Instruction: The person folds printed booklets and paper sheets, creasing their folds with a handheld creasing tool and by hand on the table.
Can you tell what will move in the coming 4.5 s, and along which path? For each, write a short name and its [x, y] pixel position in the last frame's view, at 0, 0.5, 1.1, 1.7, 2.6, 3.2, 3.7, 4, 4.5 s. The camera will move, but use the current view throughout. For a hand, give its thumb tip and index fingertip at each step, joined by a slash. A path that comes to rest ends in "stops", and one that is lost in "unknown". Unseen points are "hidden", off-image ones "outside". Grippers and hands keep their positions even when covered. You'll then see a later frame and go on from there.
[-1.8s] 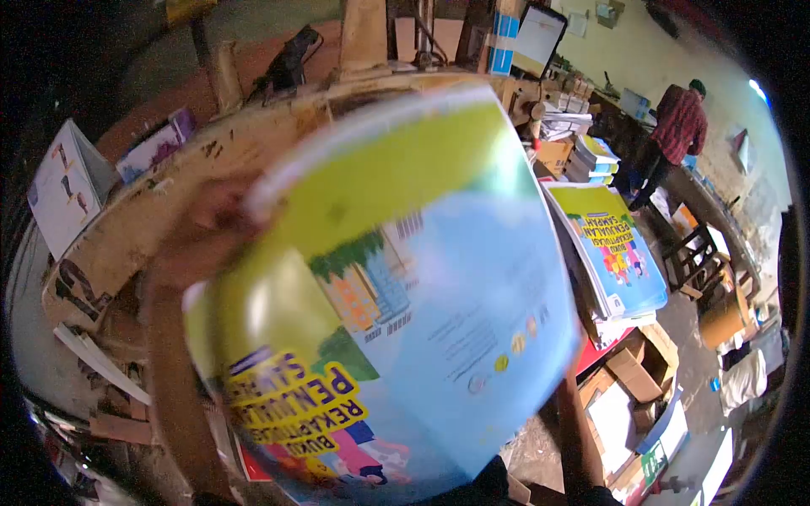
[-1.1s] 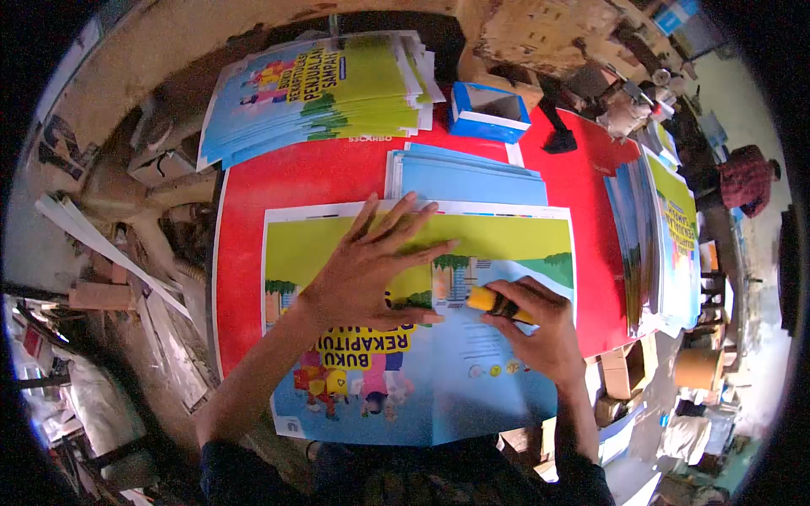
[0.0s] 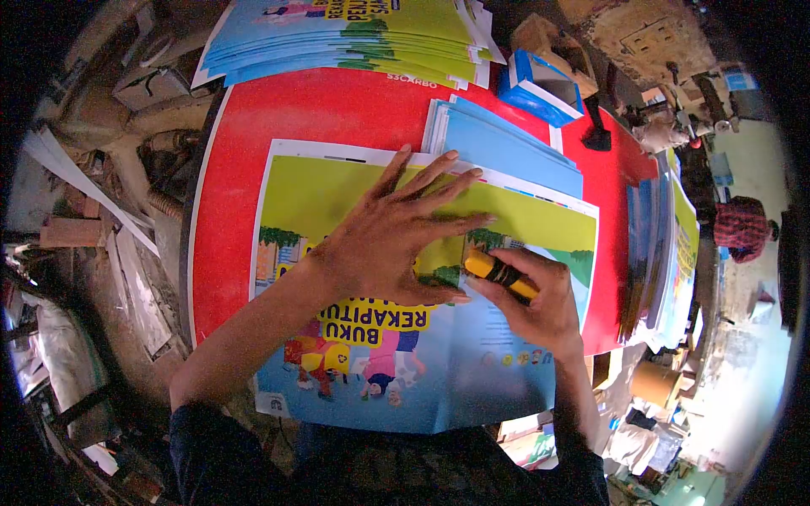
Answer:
green and blue printed booklet: [437, 293] [434, 290] [431, 288] [433, 288] [436, 297] [445, 306] [454, 304] [447, 301] [452, 298]
yellow and black creasing tool: [501, 275] [500, 272] [487, 275] [500, 283] [490, 362] [551, 302] stops
left hand: [455, 300]/[493, 217] [457, 297]/[487, 218] [460, 301]/[489, 216] [460, 300]/[488, 219] [453, 322]/[486, 217] [458, 280]/[476, 189] [357, 288]/[344, 249] [446, 312]/[429, 248] [437, 327]/[401, 256]
right hand: [480, 291]/[483, 256] [478, 287]/[481, 252] [484, 291]/[481, 255] [503, 289]/[498, 267] [466, 380]/[474, 342] [479, 356]/[485, 342] [469, 290]/[467, 269] [456, 279]/[452, 264] [532, 154]/[533, 152]

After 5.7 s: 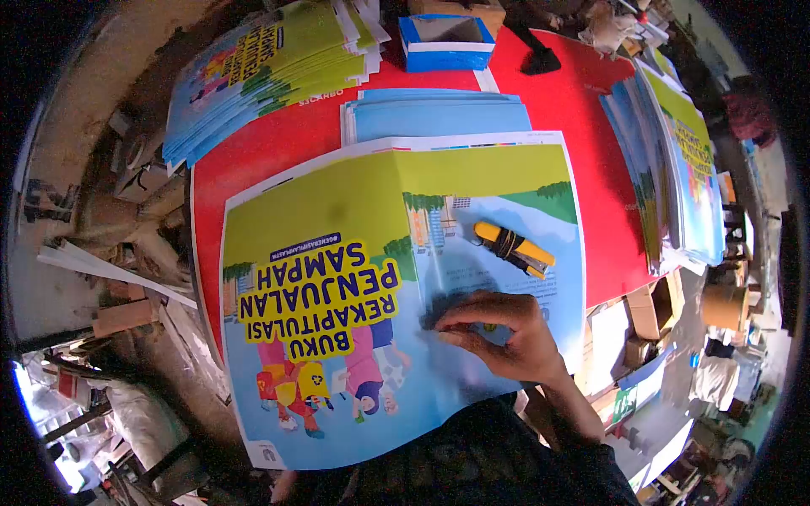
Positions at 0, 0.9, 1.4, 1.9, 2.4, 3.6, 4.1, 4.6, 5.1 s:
green and blue printed booklet: [411, 297] [409, 292] [407, 294] [411, 270] [411, 270] [317, 269] [265, 86] [257, 62] [258, 63]
yellow and black creasing tool: [513, 248] [513, 248] [513, 248] [529, 232] [610, 188] stops
left hand: [368, 363]/[354, 338] [385, 336]/[379, 317] [275, 356]/[267, 342] [195, 210]/[187, 191] [417, 30]/[426, 16] unknown
right hand: [448, 337]/[444, 324] [440, 338]/[448, 327] [444, 319]/[452, 312] [528, 256]/[542, 220] [604, 194]/[620, 182] [456, 320]/[446, 202] [559, 240]/[569, 207] [540, 285]/[546, 277] [449, 378]/[444, 317]

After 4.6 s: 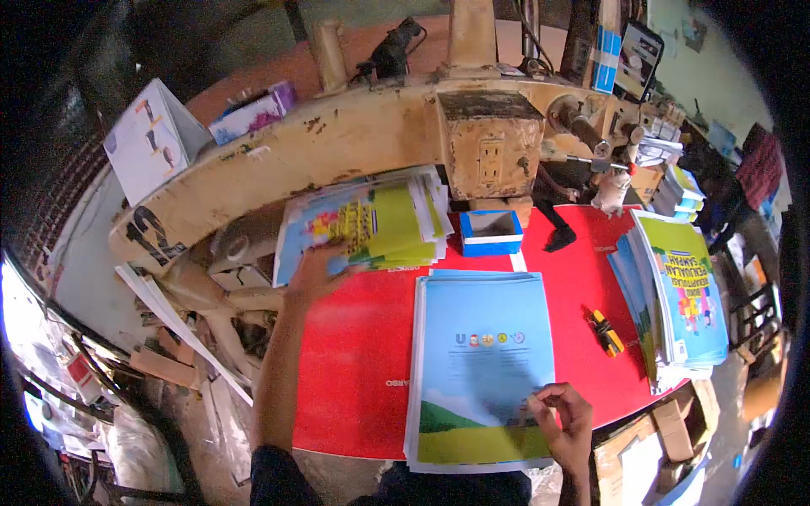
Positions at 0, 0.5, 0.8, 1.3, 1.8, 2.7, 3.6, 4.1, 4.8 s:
left hand: [342, 266]/[346, 242] [404, 357]/[385, 340] [417, 395]/[399, 380] [424, 429]/[426, 414] [420, 426]/[424, 417] [415, 428]/[426, 422] [447, 461]/[427, 431] [416, 432]/[406, 419] [369, 397]/[357, 376]
right hand: [535, 405]/[540, 399] [464, 469]/[466, 425] [461, 474]/[458, 437] [464, 447]/[469, 433] [465, 454]/[469, 433] [466, 453]/[467, 434] [468, 449]/[462, 426] [515, 444]/[523, 426] [560, 444]/[589, 401]

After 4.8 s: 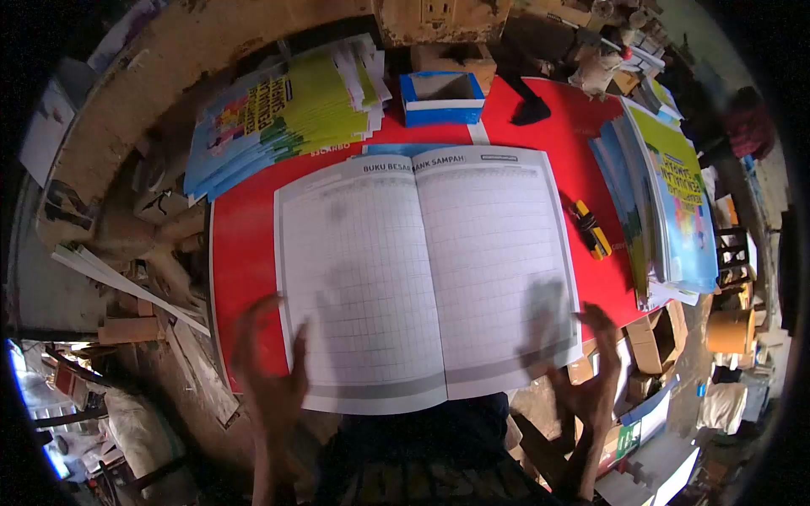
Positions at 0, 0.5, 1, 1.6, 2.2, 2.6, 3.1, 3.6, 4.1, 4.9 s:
yellow and black creasing tool: [590, 229] [590, 229] [590, 229] [590, 229] [590, 229] [592, 231] [598, 215] [497, 258] [485, 254] [496, 244]
printed booklet with white ledger pages: [430, 278] [432, 275] [435, 278] [435, 280] [458, 275] [449, 296] [448, 299] [433, 297] [427, 296] [425, 290]
left hand: [299, 327]/[277, 303] [490, 422]/[493, 323] [468, 212]/[438, 129] [462, 196]/[426, 130] [520, 168]/[521, 155] [293, 145]/[311, 172] [450, 259]/[449, 202] [458, 286]/[447, 205] [457, 284]/[440, 205] [457, 284]/[440, 203]
right hand: [543, 367]/[577, 317] [534, 397]/[534, 322] [584, 270]/[590, 254] [598, 254]/[587, 260] [628, 255]/[598, 272] [608, 257]/[591, 264] [585, 218]/[596, 199] [469, 275]/[468, 234] [465, 271]/[454, 241] [463, 246]/[468, 233]

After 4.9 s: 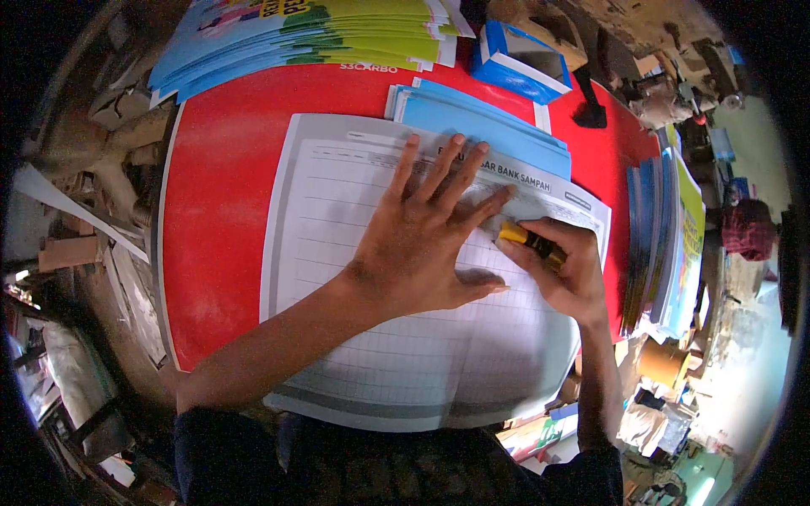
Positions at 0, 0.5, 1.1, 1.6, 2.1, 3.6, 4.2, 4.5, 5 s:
yellow and black creasing tool: [532, 243] [530, 259] [531, 232] [540, 250] [530, 252] [524, 267] [513, 352] [504, 348] [497, 345]
left hand: [500, 287]/[511, 188] [497, 287]/[485, 169] [497, 286]/[488, 166] [499, 287]/[485, 165] [496, 286]/[486, 163] [489, 312]/[510, 180] [484, 303]/[507, 183] [485, 304]/[508, 184] [478, 305]/[503, 186]
right hand: [511, 242]/[519, 228] [509, 269]/[514, 236] [507, 236]/[511, 239] [516, 262]/[522, 227] [510, 264]/[511, 231] [510, 286]/[507, 256] [499, 365]/[504, 331] [496, 362]/[496, 327] [475, 359]/[485, 325]

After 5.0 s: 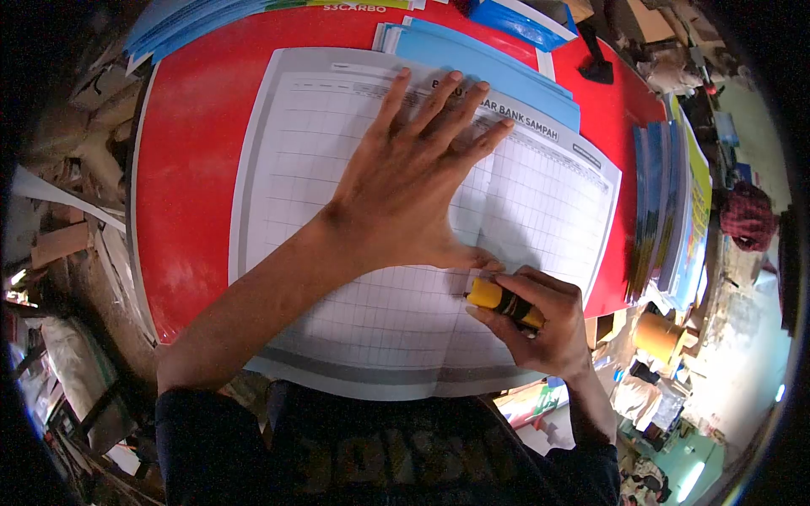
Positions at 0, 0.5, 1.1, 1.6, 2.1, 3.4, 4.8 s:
yellow and black creasing tool: [504, 302] [502, 312] [504, 305] [508, 288] [507, 320] [496, 323] [635, 249]
printed booklet with white ledger pages: [449, 230] [439, 227] [432, 223] [443, 224] [443, 229] [426, 226] [475, 235]
left hand: [482, 257]/[509, 125] [486, 262]/[500, 124] [479, 261]/[498, 125] [487, 265]/[499, 127] [484, 264]/[502, 127] [483, 261]/[497, 122] [438, 388]/[474, 370]
right hand: [479, 319]/[489, 280] [487, 326]/[495, 288] [480, 322]/[489, 279] [488, 301]/[484, 281] [487, 330]/[495, 293] [466, 345]/[481, 299] [651, 245]/[632, 233]

